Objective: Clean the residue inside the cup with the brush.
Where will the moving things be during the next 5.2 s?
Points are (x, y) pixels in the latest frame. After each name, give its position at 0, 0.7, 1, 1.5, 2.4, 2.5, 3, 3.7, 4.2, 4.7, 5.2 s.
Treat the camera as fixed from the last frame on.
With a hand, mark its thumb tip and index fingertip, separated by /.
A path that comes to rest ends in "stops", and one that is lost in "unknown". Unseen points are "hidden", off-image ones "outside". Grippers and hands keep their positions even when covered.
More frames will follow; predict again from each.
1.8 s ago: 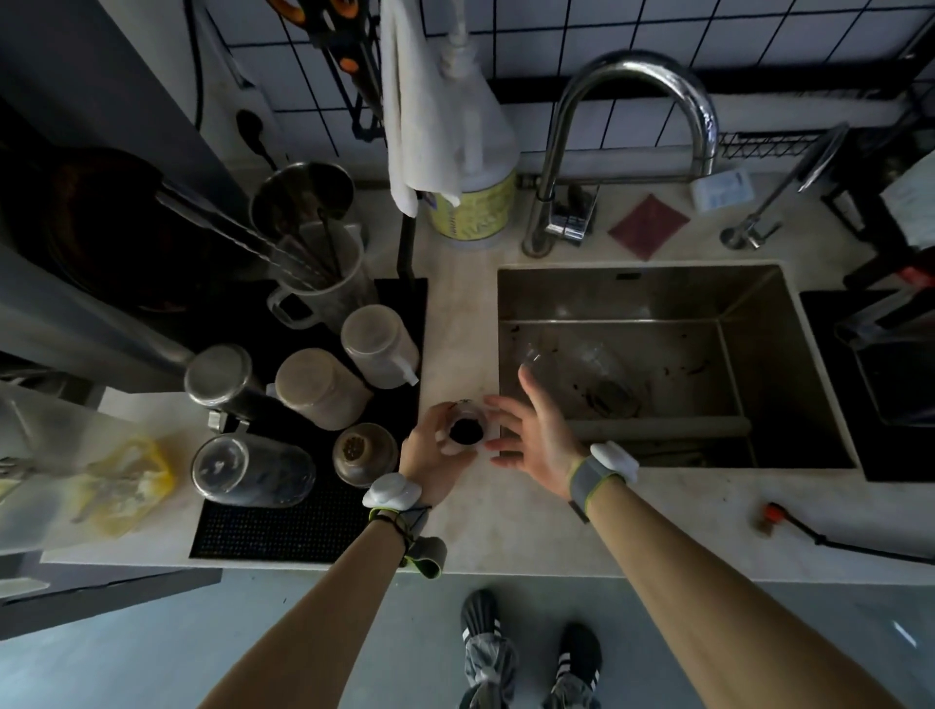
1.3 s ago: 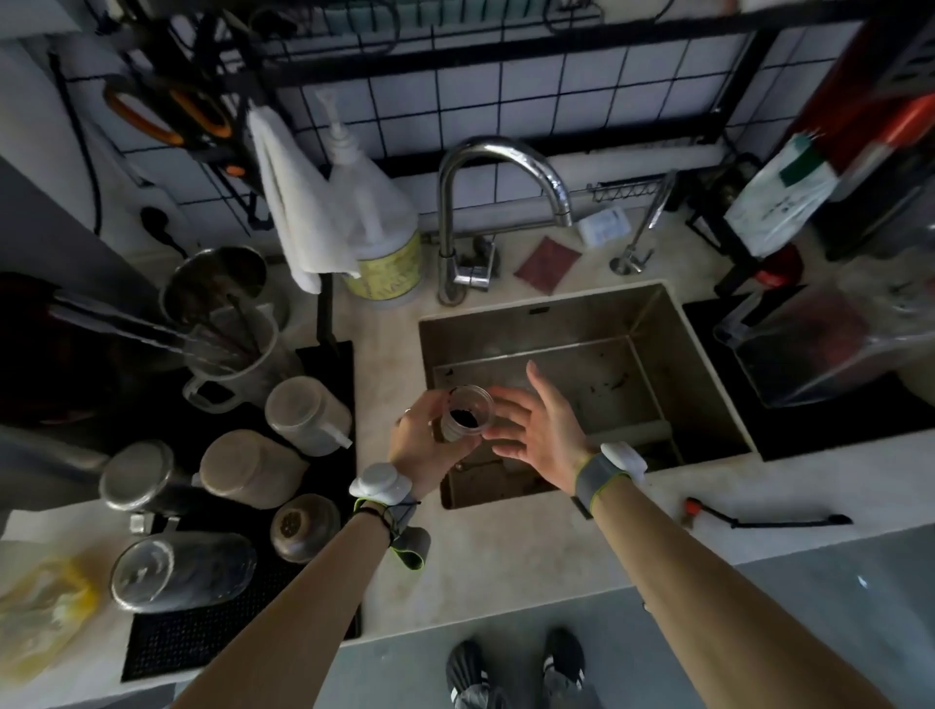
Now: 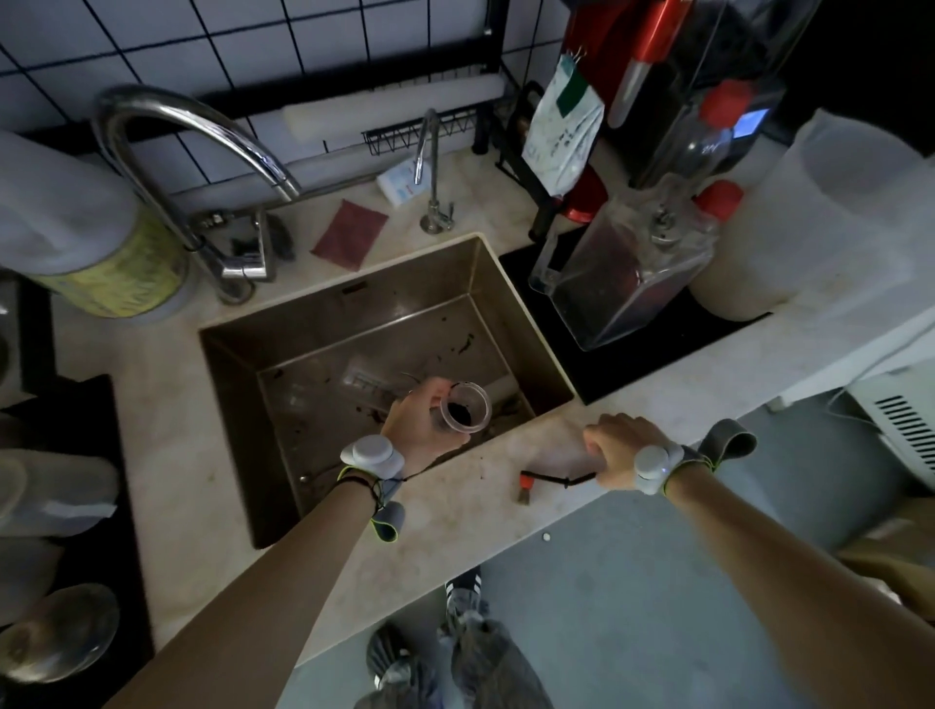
small clear cup with metal base: (463, 409) (335, 349) (271, 342) (233, 348) (287, 375) (287, 378) (295, 365) (296, 361) (288, 368) (301, 364) (301, 372)
black angled brush with red head: (581, 478) (449, 340) (350, 316) (304, 324) (340, 360) (351, 361) (344, 367) (349, 360) (368, 353) (352, 361) (368, 361)
left hand: (467, 436)/(456, 398) (349, 380)/(327, 337) (289, 374)/(258, 335) (255, 375)/(226, 329) (286, 403)/(292, 357) (287, 406)/(292, 360) (295, 395)/(295, 347) (296, 392)/(295, 343) (286, 393)/(286, 350) (304, 391)/(303, 341) (308, 404)/(306, 356)
right hand: (614, 472)/(597, 455) (473, 353)/(474, 342) (379, 317)/(377, 309) (336, 300)/(355, 303) (357, 351)/(383, 358) (371, 351)/(405, 364) (363, 362)/(399, 374) (363, 352)/(400, 368) (385, 344)/(420, 362) (362, 353)/(402, 367) (381, 352)/(416, 367)

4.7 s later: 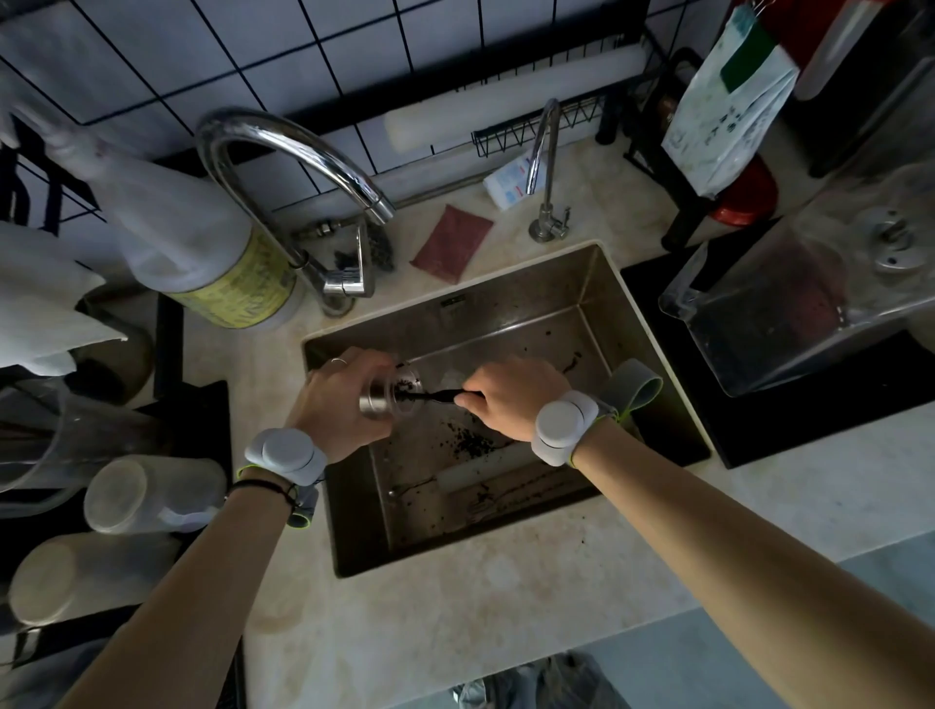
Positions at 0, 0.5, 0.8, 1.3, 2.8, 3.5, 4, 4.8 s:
small clear cup with metal base: (389, 396) (390, 403) (400, 416) (409, 405) (425, 402) (411, 380) (389, 384) (407, 392)
black angled brush with red head: (443, 396) (460, 396) (453, 404) (454, 405) (466, 391) (474, 369) (497, 384) (497, 390)
left hand: (392, 422)/(394, 368) (395, 436)/(396, 383) (396, 441)/(401, 388) (408, 438)/(408, 385) (421, 423)/(420, 372) (416, 392)/(407, 346) (387, 402)/(384, 359) (412, 415)/(399, 369)
right hand: (454, 389)/(497, 410) (474, 388)/(513, 409) (470, 396)/(513, 418) (472, 398)/(515, 417) (484, 385)/(529, 398) (486, 368)/(520, 391) (516, 377)/(563, 400) (513, 383)/(544, 411)

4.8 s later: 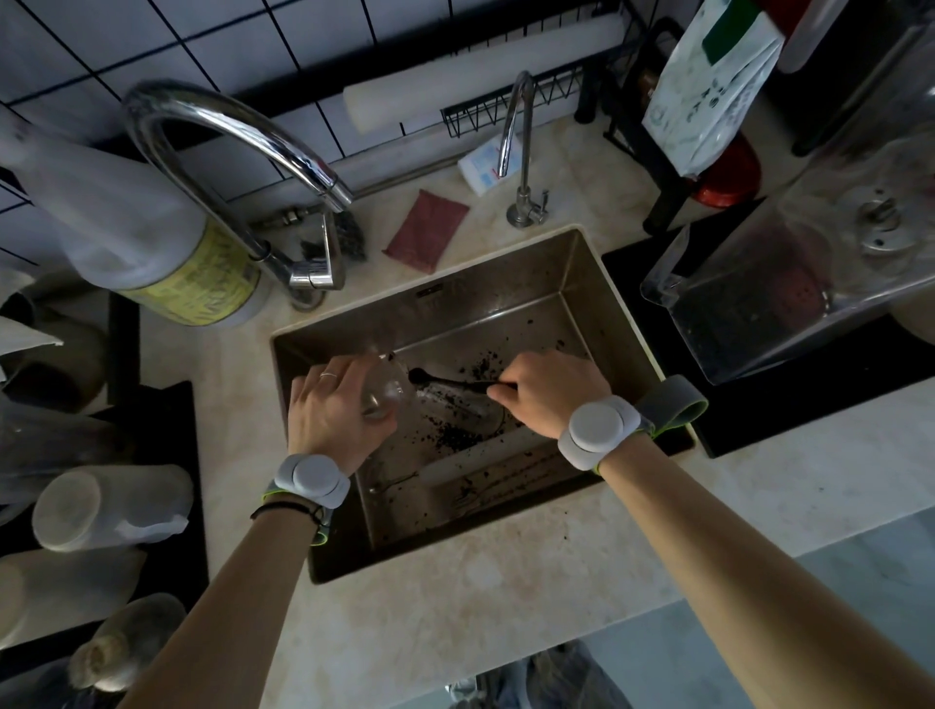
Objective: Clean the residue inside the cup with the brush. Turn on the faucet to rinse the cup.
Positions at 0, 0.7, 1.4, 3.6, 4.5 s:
small clear cup with metal base: (381, 389) (391, 394) (377, 392) (405, 284) (396, 284)
black angled brush with red head: (475, 386) (469, 370) (490, 375) (381, 267) (377, 264)
left hand: (388, 413)/(372, 365) (419, 418)/(394, 382) (391, 420)/(371, 366) (423, 309)/(386, 268) (418, 310)/(381, 267)
right hand: (491, 378)/(524, 406) (492, 371)/(527, 406) (504, 376)/(534, 411) (394, 243)/(391, 195) (393, 242)/(388, 215)

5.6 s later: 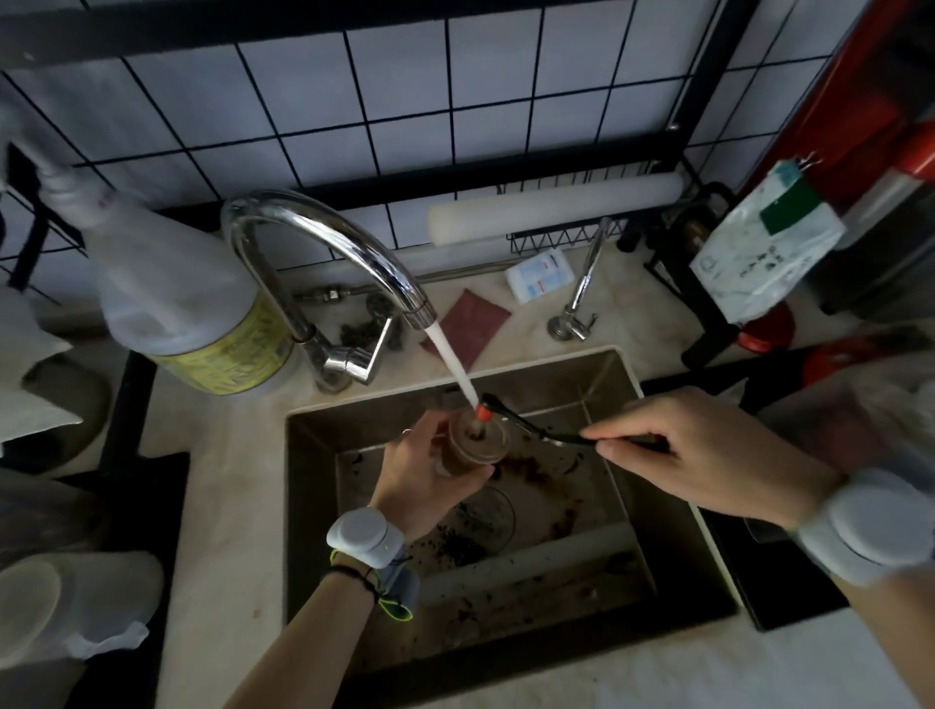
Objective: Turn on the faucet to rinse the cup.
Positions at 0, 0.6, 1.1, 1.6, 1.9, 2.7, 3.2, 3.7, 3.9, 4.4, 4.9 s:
small clear cup with metal base: (473, 440) (456, 439) (467, 449) (477, 454) (474, 453) (472, 449) (471, 443) (468, 445) (473, 441) (473, 443) (449, 457)
black angled brush with red head: (552, 436) (523, 445) (544, 425) (558, 433) (558, 433) (559, 436) (533, 457) (555, 433) (535, 448) (540, 445) (566, 446)
left hand: (489, 469)/(468, 420) (483, 462)/(460, 412) (487, 473)/(469, 420) (503, 479)/(480, 426) (498, 482)/(480, 431) (491, 476)/(471, 426) (494, 470)/(479, 417) (484, 471)/(470, 418) (485, 469)/(471, 417) (488, 470)/(477, 419) (465, 461)/(432, 447)
right hand: (596, 444)/(571, 429) (546, 429)/(542, 438) (579, 415)/(567, 408) (603, 429)/(587, 422) (607, 428)/(592, 421) (601, 432)/(588, 433) (557, 448)/(549, 454) (589, 426)/(577, 420) (568, 436)/(559, 430) (567, 434)/(562, 430) (597, 454)/(594, 443)

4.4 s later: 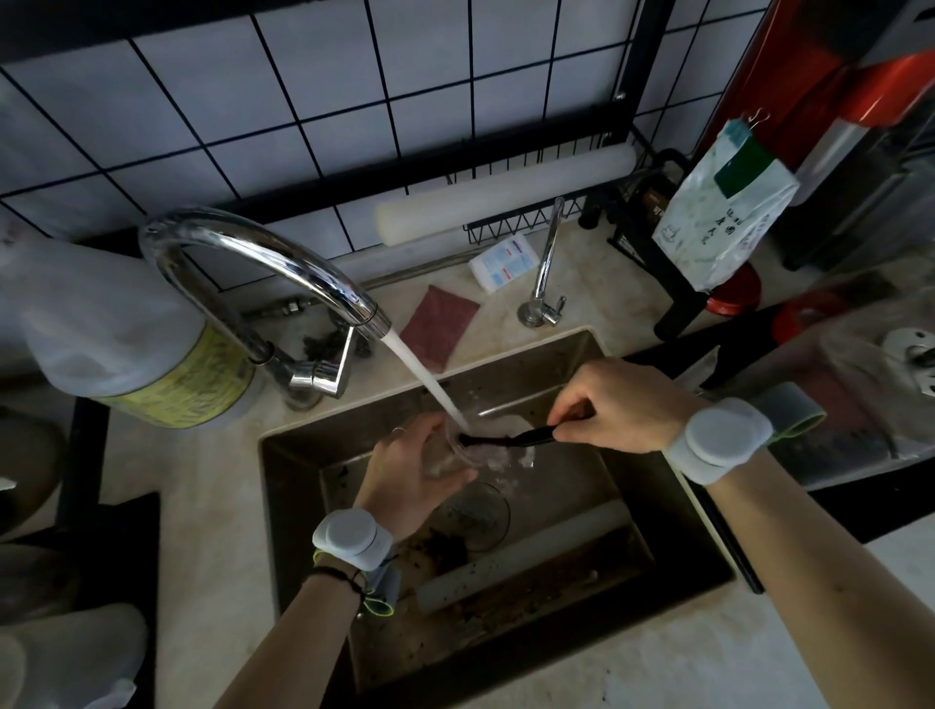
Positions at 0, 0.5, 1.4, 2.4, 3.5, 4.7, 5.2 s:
small clear cup with metal base: (454, 446) (431, 462) (468, 455) (469, 457) (466, 451) (473, 459) (474, 460)
black angled brush with red head: (522, 440) (548, 437) (524, 442) (574, 422) (525, 448) (505, 482) (522, 445)
left hand: (473, 471)/(456, 421) (448, 465)/(413, 454) (489, 475)/(458, 444) (486, 472)/(482, 459) (485, 483)/(464, 434) (481, 486)/(462, 433) (490, 473)/(470, 432)
right hand: (548, 425)/(542, 422) (580, 442)/(576, 431) (541, 443)/(556, 458) (590, 424)/(606, 442) (547, 437)/(539, 429) (535, 461)/(555, 483) (538, 438)/(528, 436)

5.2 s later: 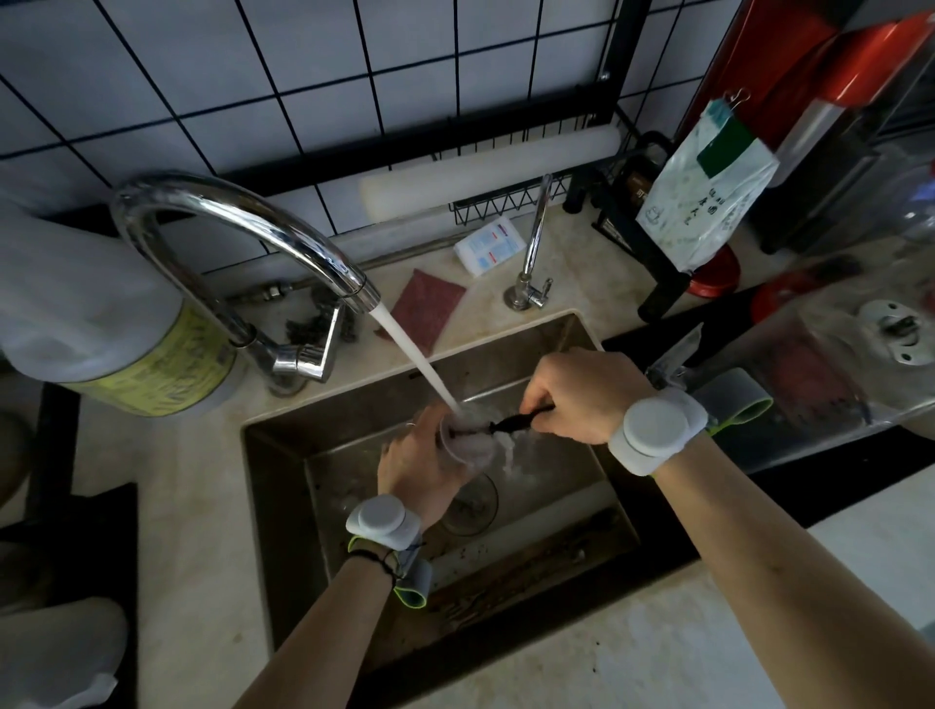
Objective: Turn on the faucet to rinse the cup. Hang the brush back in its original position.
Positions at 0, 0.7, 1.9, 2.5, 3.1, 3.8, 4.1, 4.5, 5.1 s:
small clear cup with metal base: (463, 441) (448, 443) (382, 384) (382, 360) (432, 395) (433, 416) (421, 445) (428, 479) (441, 475)
black angled brush with red head: (511, 424) (515, 447) (529, 432) (528, 422) (519, 406) (507, 406) (510, 427) (513, 463) (541, 445)
chrome faucet lever handle: (330, 342) (330, 342) (331, 333) (319, 321) (323, 334) stops
left hand: (480, 454)/(459, 413) (459, 472)/(443, 422) (404, 406)/(365, 369) (403, 385)/(368, 352) (449, 435)/(426, 364) (452, 449)/(427, 403) (438, 471)/(406, 427) (445, 483)/(417, 453) (457, 492)/(441, 445)
right hand: (527, 416)/(517, 415) (521, 429)/(559, 460) (543, 430)/(555, 437) (544, 422)/(558, 435) (536, 407)/(544, 418) (525, 417)/(538, 435) (530, 440)/(548, 466) (526, 464)/(559, 494) (574, 469)/(558, 490)

